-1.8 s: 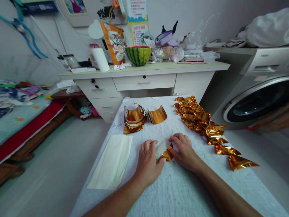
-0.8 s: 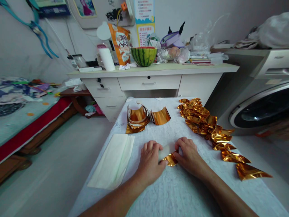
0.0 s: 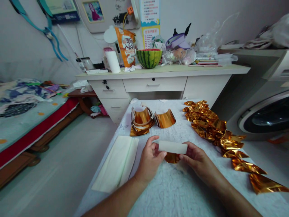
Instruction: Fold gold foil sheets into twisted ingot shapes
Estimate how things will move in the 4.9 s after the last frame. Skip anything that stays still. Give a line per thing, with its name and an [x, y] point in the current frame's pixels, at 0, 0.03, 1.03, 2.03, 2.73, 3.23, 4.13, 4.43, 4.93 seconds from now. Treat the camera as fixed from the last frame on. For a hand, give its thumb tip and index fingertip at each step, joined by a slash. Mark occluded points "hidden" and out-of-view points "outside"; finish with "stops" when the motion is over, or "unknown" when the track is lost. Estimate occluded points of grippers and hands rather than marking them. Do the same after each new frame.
gold foil sheet with white backing: [173, 150] [172, 150] [166, 152] stops
left hand: [167, 152]/[159, 138] [166, 151]/[158, 137] [169, 157]/[167, 142] [161, 155]/[167, 146] [161, 154]/[168, 147] [163, 159]/[168, 149] [163, 161]/[168, 147] [162, 161]/[168, 147] [161, 159]/[165, 160]
right hand: [179, 154]/[180, 151] [179, 155]/[180, 151] [174, 160]/[175, 153] [179, 164]/[171, 166] [169, 164]/[167, 170] [168, 161]/[168, 166] [169, 159]/[169, 162] stops

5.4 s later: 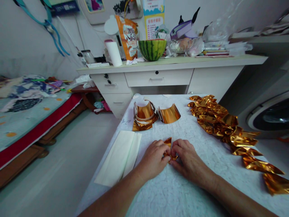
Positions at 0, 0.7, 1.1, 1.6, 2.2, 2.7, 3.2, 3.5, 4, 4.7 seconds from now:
left hand: [167, 156]/[170, 158] [168, 157]/[171, 158] [171, 162]/[171, 158] [171, 162]/[171, 158] [170, 161]/[173, 160] [163, 153]/[167, 155] [159, 151]/[167, 147] [161, 151]/[169, 153] [164, 152]/[169, 157] [174, 166]/[177, 161]
right hand: [171, 160]/[172, 158] [179, 157]/[173, 154] [181, 157]/[172, 151] [178, 155]/[172, 145] [181, 148]/[171, 134] [181, 145]/[175, 149] [181, 148]/[175, 144] [182, 150]/[177, 147] [182, 149]/[179, 153] [188, 168]/[179, 156]

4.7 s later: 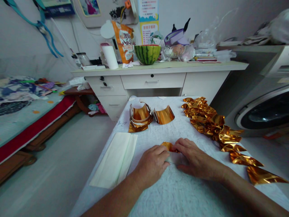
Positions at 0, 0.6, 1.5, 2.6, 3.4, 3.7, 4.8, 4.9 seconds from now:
left hand: [168, 164]/[171, 159] [165, 163]/[166, 157] [161, 154]/[165, 157] [169, 162]/[170, 159] [170, 157]/[170, 160] [168, 157]/[169, 159] [168, 158]/[173, 155] [168, 158]/[173, 155]
right hand: [182, 165]/[173, 155] [183, 166]/[172, 153] [182, 161]/[169, 155] [177, 159]/[173, 160] [175, 154]/[174, 154] [177, 154]/[174, 151] [180, 150]/[174, 154] [177, 152]/[174, 154]

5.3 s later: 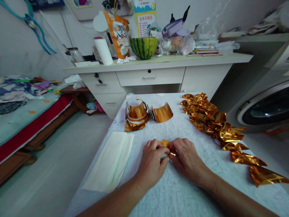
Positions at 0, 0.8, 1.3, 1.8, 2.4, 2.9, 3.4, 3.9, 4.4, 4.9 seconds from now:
left hand: [167, 159]/[171, 155] [167, 160]/[171, 155] [162, 159]/[163, 158] [150, 152]/[158, 151] [160, 153]/[162, 155] [162, 156]/[162, 159] [161, 156]/[160, 160] [161, 155]/[164, 156] [161, 152]/[161, 155] [161, 151]/[158, 154]
right hand: [173, 154]/[171, 152] [175, 156]/[170, 148] [174, 155]/[173, 158] [175, 162]/[168, 159] [172, 159]/[169, 158] [173, 156]/[170, 159] [171, 158]/[169, 161] [172, 155]/[170, 154] [173, 151]/[174, 157] [173, 150]/[175, 155]

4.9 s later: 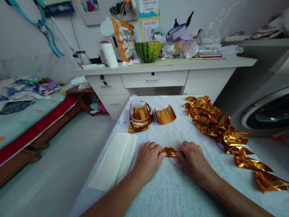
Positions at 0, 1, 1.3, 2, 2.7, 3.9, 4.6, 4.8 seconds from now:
left hand: [164, 153]/[161, 156] [164, 154]/[162, 155] [166, 153]/[166, 153] [165, 153]/[167, 152] [162, 154]/[166, 156] [158, 157]/[166, 155] stops
right hand: [176, 152]/[178, 158] [177, 153]/[176, 154] [175, 152]/[177, 159] [177, 151]/[175, 149] [175, 152]/[172, 156] [173, 155]/[173, 153] [182, 153]/[177, 148] [184, 153]/[177, 148]

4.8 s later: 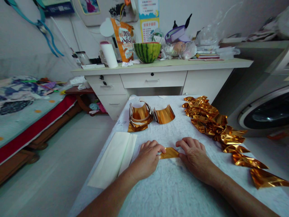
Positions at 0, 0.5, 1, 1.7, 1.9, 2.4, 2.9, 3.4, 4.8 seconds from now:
left hand: [157, 156]/[166, 154] [158, 158]/[166, 155] [162, 160]/[166, 156] [165, 152]/[168, 154] [164, 152]/[168, 153] [164, 151]/[168, 153] [162, 158]/[166, 154] [164, 158]/[165, 151] [164, 152]/[163, 155]
right hand: [183, 152]/[176, 147] [184, 152]/[176, 147] [180, 157]/[176, 150] [179, 153]/[177, 157] [179, 153]/[176, 155] [179, 153]/[177, 155] [177, 155]/[176, 153] [176, 157]/[173, 151] [175, 152]/[175, 155]

